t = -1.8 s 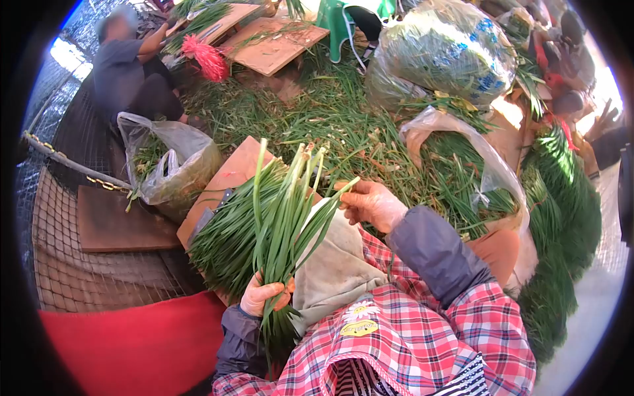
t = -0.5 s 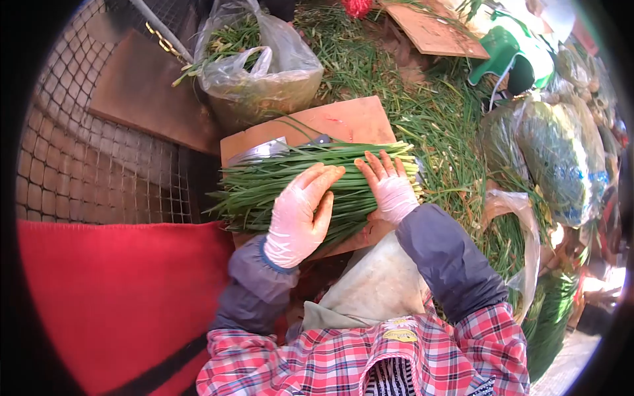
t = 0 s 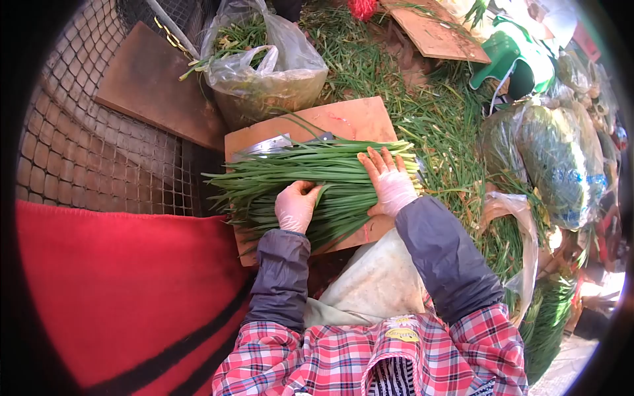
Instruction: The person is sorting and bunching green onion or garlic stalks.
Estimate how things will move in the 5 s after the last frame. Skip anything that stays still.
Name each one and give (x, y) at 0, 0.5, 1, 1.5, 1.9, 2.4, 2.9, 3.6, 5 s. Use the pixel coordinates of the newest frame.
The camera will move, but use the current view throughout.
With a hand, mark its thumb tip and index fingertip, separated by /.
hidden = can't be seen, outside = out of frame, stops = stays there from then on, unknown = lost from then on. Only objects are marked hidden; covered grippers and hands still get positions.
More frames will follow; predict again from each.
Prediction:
large bunch of green garlic chives: (322, 186) (329, 191) (333, 188) (332, 185) (335, 182) (335, 183) (338, 184) (331, 186) (350, 181)
left hand: (315, 187)/(309, 186) (297, 118)/(309, 128) (313, 182)/(308, 181) (330, 183)/(321, 173) (342, 178)/(333, 171) (312, 173)/(309, 172) (340, 176)/(334, 172) (211, 150)/(217, 159) (370, 245)/(367, 172)

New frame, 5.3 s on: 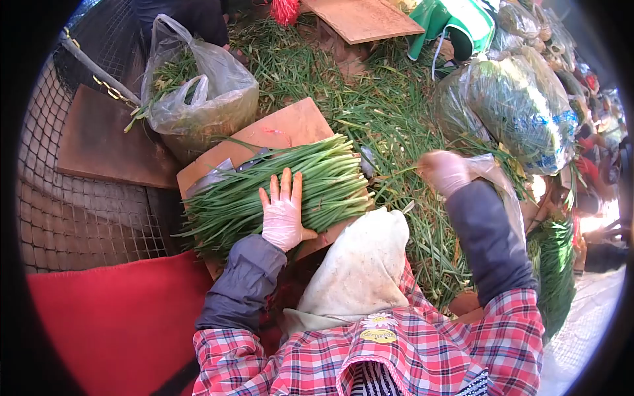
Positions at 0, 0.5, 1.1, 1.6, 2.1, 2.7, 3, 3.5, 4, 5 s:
large bunch of green garlic chives: (279, 196) (276, 196) (274, 193) (275, 195) (266, 195) (271, 190) (279, 190) (276, 199) (284, 203) (288, 215)
thin red tie: (322, 234) (322, 234) (317, 235) (334, 231) (301, 203) (295, 197) (284, 191) (299, 194) (313, 197) (311, 205)
left hand: (315, 237)/(296, 173) (306, 222)/(291, 168) (300, 211)/(291, 162) (302, 211)/(291, 163) (297, 216)/(289, 174) (291, 198)/(294, 192) (297, 140)/(289, 121) (304, 180)/(304, 171) (312, 169)/(318, 153) (303, 169)/(314, 152)
right hand: (423, 171)/(423, 168) (395, 168)/(396, 164) (326, 232)/(327, 229) (341, 247)/(345, 241) (282, 185)/(284, 186) (295, 211)/(301, 207) (295, 211)/(300, 209) (306, 218)/(310, 212) (314, 206)/(317, 198) unknown

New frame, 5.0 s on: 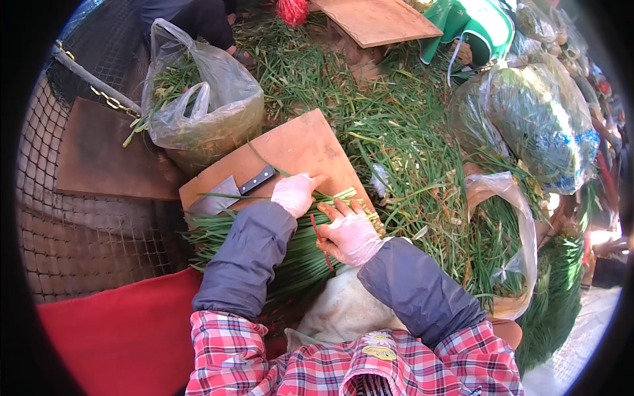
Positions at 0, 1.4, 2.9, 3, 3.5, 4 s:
large bunch of green garlic chives: (292, 243) (294, 241) (281, 241) (286, 239) (271, 232) (274, 239)
thin red tie: (317, 234) (316, 233) (318, 219) (320, 219) (309, 217) (309, 227)
left hand: (310, 194)/(321, 175) (302, 193)/(297, 191) (301, 197)/(307, 192) (302, 196)/(306, 193) (293, 196)/(292, 196) (323, 273)/(324, 267)

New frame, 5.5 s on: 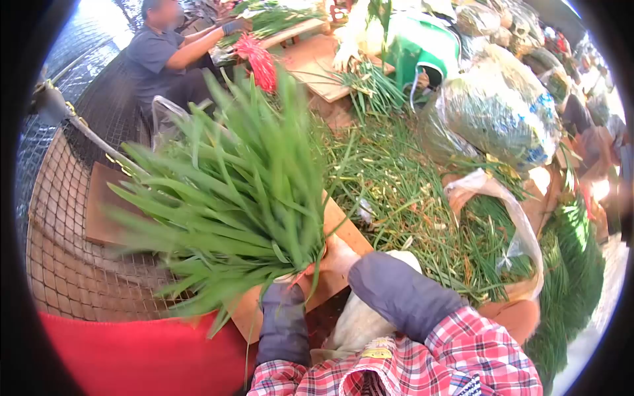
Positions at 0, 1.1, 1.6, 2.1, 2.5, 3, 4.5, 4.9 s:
large bunch of green garlic chives: (258, 208) (324, 234) (315, 234) (320, 235) (319, 243) (323, 231) (324, 230) (329, 228)
left hand: (292, 232)/(297, 233) (273, 270)/(251, 248) (297, 286)/(268, 265) (293, 283)/(266, 257) (276, 301)/(246, 262) (299, 282)/(270, 248) (299, 278)/(275, 239) (298, 269)/(276, 247)
right hand: (305, 269)/(310, 223) (324, 281)/(319, 267) (306, 256)/(300, 244) (320, 233)/(322, 228) (312, 282)/(312, 277) (312, 261)/(312, 256) (301, 273)/(298, 270) (284, 282)/(286, 281)

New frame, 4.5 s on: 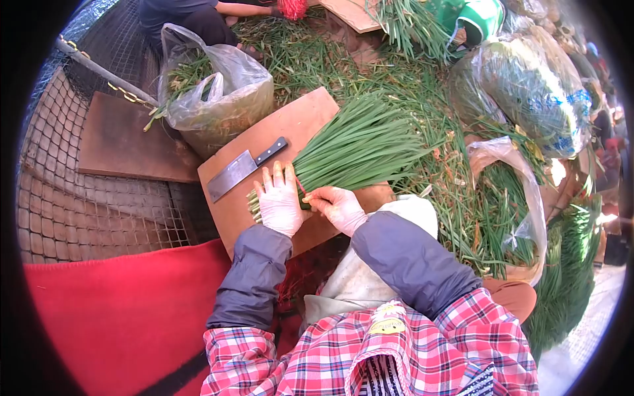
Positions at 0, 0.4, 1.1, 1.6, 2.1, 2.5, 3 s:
large bunch of green garlic chives: (342, 158) (346, 158) (369, 172) (369, 172) (372, 174) (373, 170) (379, 169)
thin red tie: (300, 186) (302, 193) (310, 198) hidden hidden hidden hidden
left hand: (306, 209)/(286, 162) (306, 200)/(284, 173) (320, 233)/(305, 193) (353, 217)/(361, 168) (354, 213)/(363, 173) (358, 213)/(369, 176) (365, 214)/(367, 170)
right hand: (311, 203)/(307, 200) (291, 212)/(293, 211) (357, 210)/(345, 170) (402, 199)/(399, 177) (445, 141)/(443, 140) (423, 145)/(417, 137) (456, 135)/(460, 135)

